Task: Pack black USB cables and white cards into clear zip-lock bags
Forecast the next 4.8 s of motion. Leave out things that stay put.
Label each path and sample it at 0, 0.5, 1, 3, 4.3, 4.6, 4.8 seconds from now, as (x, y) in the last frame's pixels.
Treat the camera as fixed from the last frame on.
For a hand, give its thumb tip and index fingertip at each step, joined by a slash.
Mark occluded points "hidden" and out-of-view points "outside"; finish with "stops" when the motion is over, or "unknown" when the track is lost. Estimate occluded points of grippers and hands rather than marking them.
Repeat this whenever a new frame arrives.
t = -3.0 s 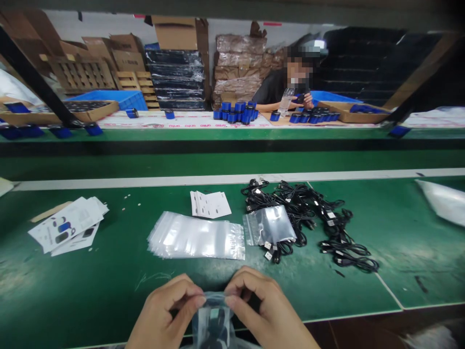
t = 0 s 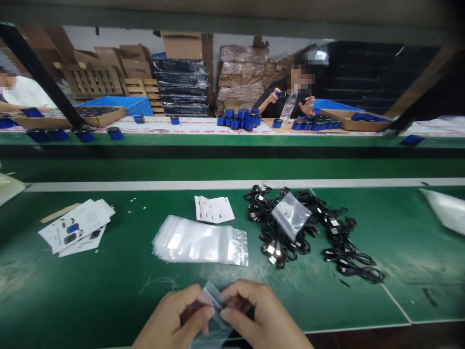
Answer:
clear zip-lock bag: (211, 314) hidden hidden (204, 298) stops
clear zip-lock bag: (291, 215) (291, 215) (234, 241) (211, 242) stops
right hand: (225, 311)/(220, 304) (235, 285)/(230, 282) (252, 248)/(230, 242) (217, 299)/(199, 292) (203, 338)/(192, 296) (202, 335)/(191, 301) (205, 322)/(191, 297)

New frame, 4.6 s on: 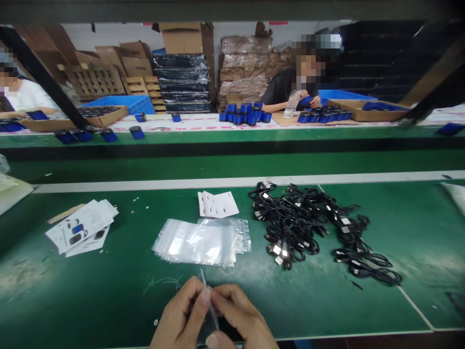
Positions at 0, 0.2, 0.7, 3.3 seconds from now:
clear zip-lock bag: (209, 306) (208, 306) (197, 297) hidden
left hand: (210, 287)/(206, 315) (209, 289)/(206, 314) (215, 301)/(218, 314) unknown
right hand: (206, 340)/(194, 304) (209, 327)/(194, 300) (227, 313)/(209, 291) (240, 240)/(239, 258)

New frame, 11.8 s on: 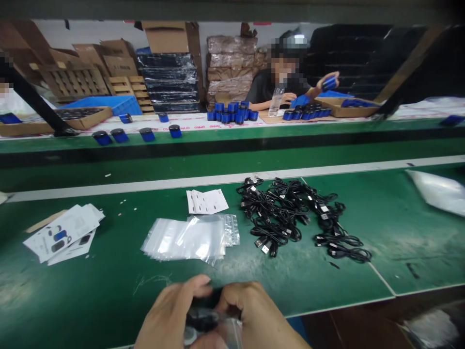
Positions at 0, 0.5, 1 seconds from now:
clear zip-lock bag: (218, 332) (215, 313) (208, 314)
right hand: (221, 325)/(217, 327) (224, 305)/(222, 299) (228, 294)/(226, 304)

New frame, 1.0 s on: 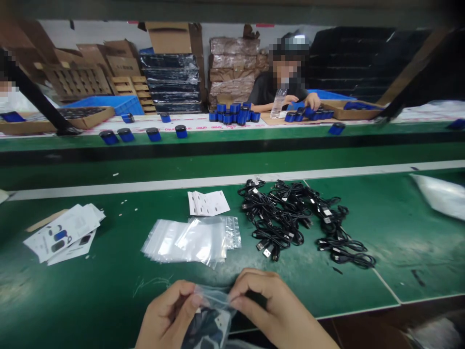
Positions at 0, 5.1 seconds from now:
left hand: (200, 291)/(199, 303) (212, 285)/(206, 301)
right hand: (230, 298)/(228, 308) (214, 297)/(209, 304)

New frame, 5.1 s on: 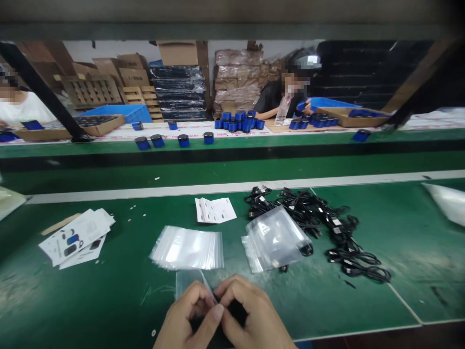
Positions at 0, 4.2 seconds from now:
clear zip-lock bag: (195, 288) (204, 280)
small bunch of clear zip-lock bags: (276, 238) (218, 246)
left hand: (223, 296)/(216, 312) (186, 265)/(198, 260)
right hand: (225, 308)/(220, 316) (220, 299)/(202, 255)

